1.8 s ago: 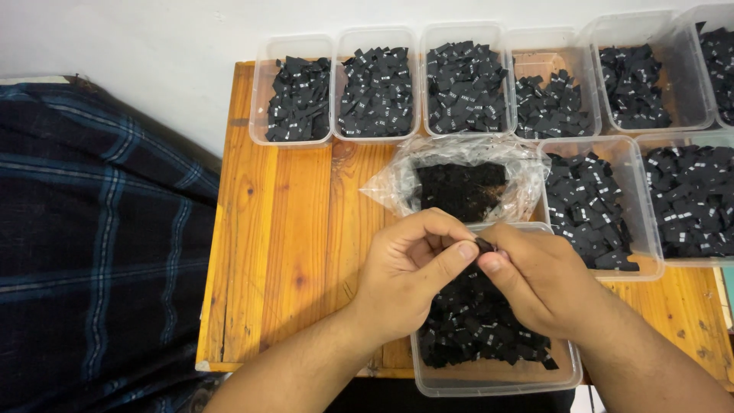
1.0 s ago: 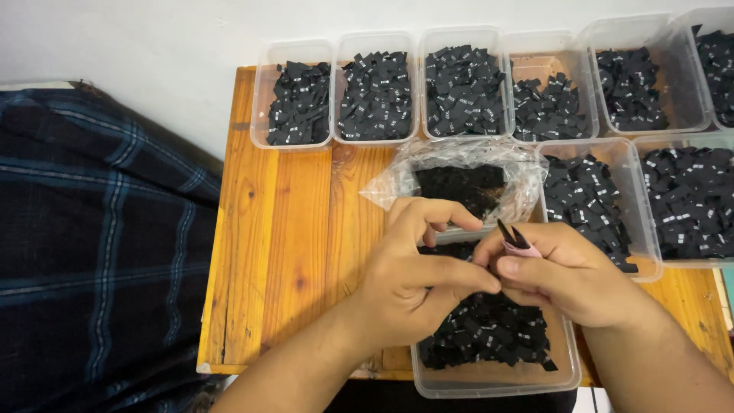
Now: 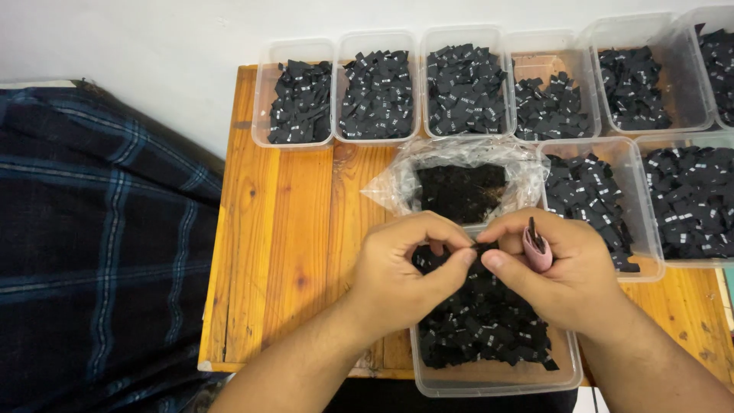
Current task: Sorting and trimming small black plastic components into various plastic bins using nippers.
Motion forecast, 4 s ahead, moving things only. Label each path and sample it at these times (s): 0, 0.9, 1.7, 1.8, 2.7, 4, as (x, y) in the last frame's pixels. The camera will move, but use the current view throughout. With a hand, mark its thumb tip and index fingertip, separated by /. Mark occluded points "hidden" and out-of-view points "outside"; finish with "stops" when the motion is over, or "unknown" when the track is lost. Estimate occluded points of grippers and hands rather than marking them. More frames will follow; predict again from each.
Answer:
pink-handled nippers: (537, 249) (544, 246) (502, 243) (501, 243) (495, 245) (550, 239)
small black tag: (481, 247) (481, 244) (470, 238) (470, 239) (469, 239) (499, 234)
left hand: (471, 252)/(468, 254) (479, 259)/(471, 260) (462, 237)/(468, 232) (461, 237)/(467, 234) (461, 237)/(464, 239) (466, 246)/(469, 228)
right hand: (489, 256)/(485, 242) (492, 250)/(494, 248) (497, 252)/(478, 238) (494, 254)/(477, 242) (486, 253)/(471, 238) (501, 244)/(506, 237)

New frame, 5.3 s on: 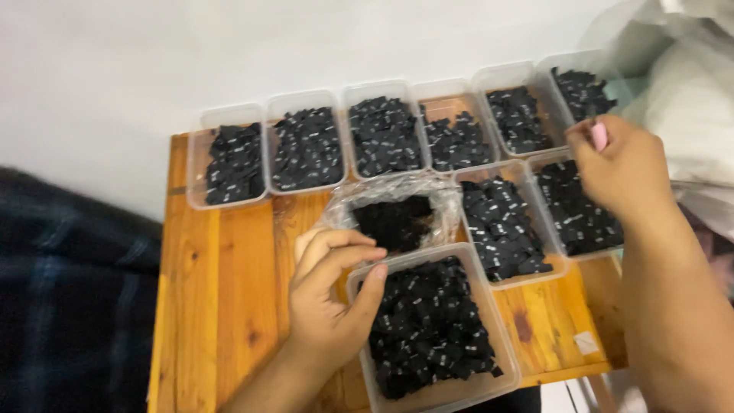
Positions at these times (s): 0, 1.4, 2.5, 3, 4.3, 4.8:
pink-handled nippers: (599, 135) (407, 289) (462, 258) (463, 255) (447, 260) (419, 272)
small black tag: hidden hidden (397, 256) (403, 268) (393, 262) (383, 267)
left hand: (381, 261)/(382, 256) (352, 246)/(354, 241) (391, 274)/(396, 269) (401, 283)/(398, 256) (387, 265)/(391, 260) (375, 269)/(380, 271)
right hand: (575, 133)/(579, 152) (408, 299)/(397, 283) (425, 262)/(415, 250) (420, 265)/(420, 263) (419, 270)/(410, 248) (411, 286)/(398, 269)

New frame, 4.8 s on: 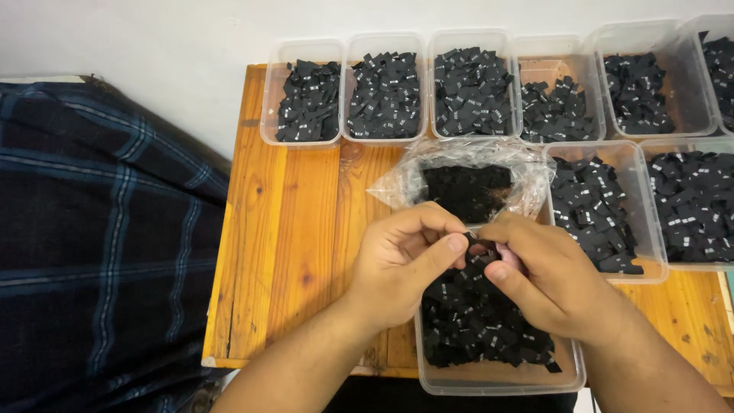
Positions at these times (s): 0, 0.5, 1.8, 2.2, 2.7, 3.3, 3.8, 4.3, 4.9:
pink-handled nippers: (502, 251) (502, 257) (509, 257) (506, 250) (507, 250) (507, 252) (507, 251) (516, 241) (523, 220)
small black tag: (471, 239) (476, 246) (477, 246) (473, 242) (482, 242) (483, 245) (482, 243) (475, 229) (460, 218)
left hand: (462, 240)/(467, 242) (469, 246)/(471, 251) (469, 245)/(470, 255) (462, 239)/(466, 236) (471, 245)/(474, 240) (474, 249)/(477, 243) (473, 245)/(477, 242) (466, 235)/(474, 220) (452, 224)/(450, 210)
right hand: (492, 265)/(475, 244) (489, 273)/(476, 256) (491, 265)/(490, 262) (490, 260)/(481, 246) (491, 261)/(478, 241) (489, 260)/(477, 246) (488, 256)/(478, 244) (496, 252)/(493, 225) (503, 234)/(515, 198)

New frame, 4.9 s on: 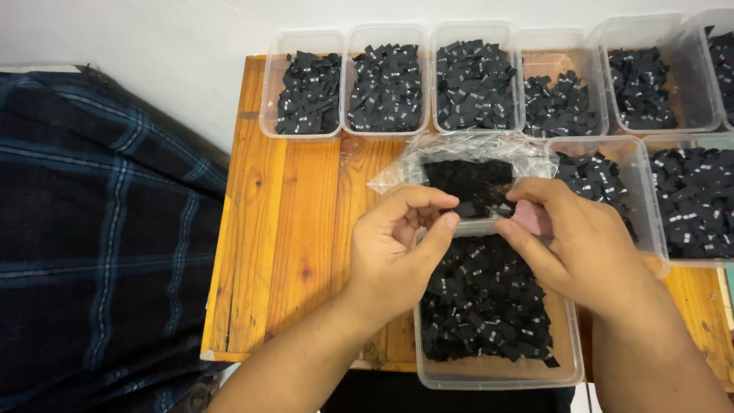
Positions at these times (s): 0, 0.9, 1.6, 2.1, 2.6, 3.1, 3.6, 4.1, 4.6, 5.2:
pink-handled nippers: (525, 215) (554, 227) (544, 242) (535, 228) (525, 238) (520, 242) (516, 243) stops
small black tag: (462, 211) (464, 224) (466, 236) (471, 233) (477, 229) (481, 233) stops
left hand: (454, 217)/(453, 204) (460, 227)/(458, 200) (463, 238)/(470, 211) (466, 234)/(464, 200) (475, 240)/(462, 202) (476, 236)/(476, 226) (473, 236)/(478, 231) stops
right hand: (505, 228)/(517, 192) (515, 212)/(515, 202) (503, 229)/(502, 219) (538, 240)/(512, 194) (516, 243)/(504, 230) (508, 250)/(489, 232) (502, 250)/(483, 223) (503, 251)/(486, 230) (503, 252)/(485, 231) (503, 252)/(483, 235)

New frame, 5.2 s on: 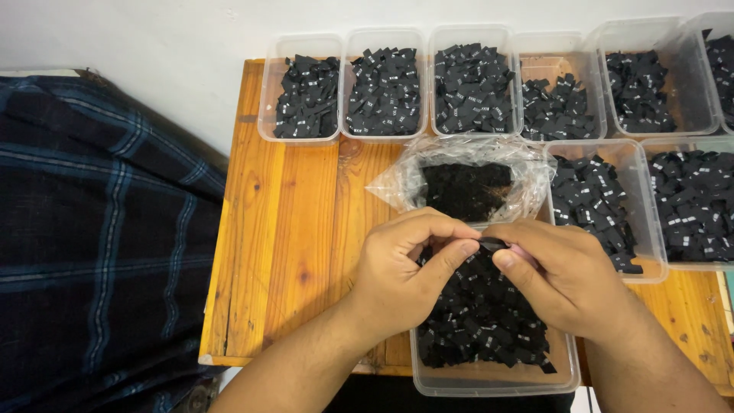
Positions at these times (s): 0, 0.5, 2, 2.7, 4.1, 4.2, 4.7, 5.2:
pink-handled nippers: (510, 248) (511, 248) (546, 238) (556, 239) (562, 239) (564, 239) (563, 230) (560, 229)
left hand: (476, 242)/(477, 239) (475, 243)/(477, 241) (470, 241)/(479, 211) (471, 242)/(464, 227) (372, 133)/(375, 127) (372, 133)/(379, 126) (444, 243)/(455, 247) (426, 292)/(430, 286)
right hand: (501, 256)/(480, 239) (502, 256)/(483, 241) (508, 243)/(507, 217) (516, 238)/(513, 238) (520, 235)/(520, 203) (523, 235)/(520, 202) (522, 220)/(523, 195) (519, 216)/(520, 195)

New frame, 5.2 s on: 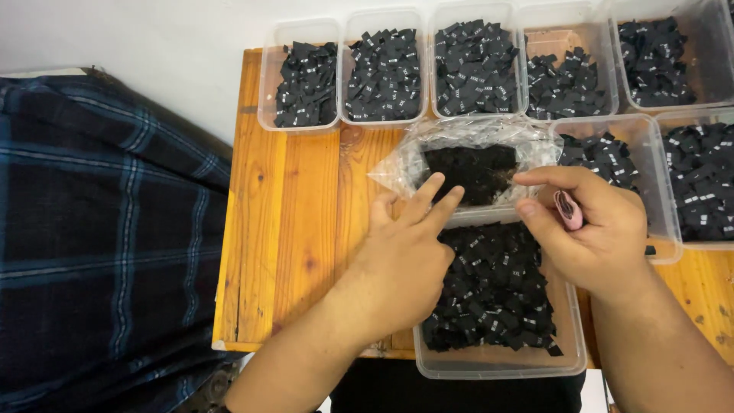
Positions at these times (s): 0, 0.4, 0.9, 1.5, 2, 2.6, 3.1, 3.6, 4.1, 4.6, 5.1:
pink-handled nippers: (568, 210) (564, 218) (522, 264) (524, 282) (549, 246) (537, 233) (557, 224) (563, 220) (565, 219) (574, 206) (567, 209)
small black tag: hidden hidden (476, 262) (478, 227) (480, 233) (484, 231) (494, 225) (490, 226) (497, 226) (511, 215) (506, 212)
left hand: (430, 278)/(435, 271) (460, 267)/(447, 277) (477, 271)/(462, 277) (472, 241)/(476, 207) (476, 248)/(477, 210) (478, 245)/(482, 203) (492, 247)/(493, 218) (478, 235)/(480, 232) (487, 238)/(490, 237) (483, 233)/(489, 223) (486, 234)/(490, 236)
right hand: (525, 198)/(525, 177) (515, 216)/(511, 194) (487, 274)/(486, 263) (523, 280)/(484, 240) (497, 239)/(496, 226) (491, 230)/(494, 225) (507, 226)/(506, 224) (522, 222)/(504, 214) (514, 222)/(512, 227) (523, 207)/(522, 220) (516, 211)/(513, 217)

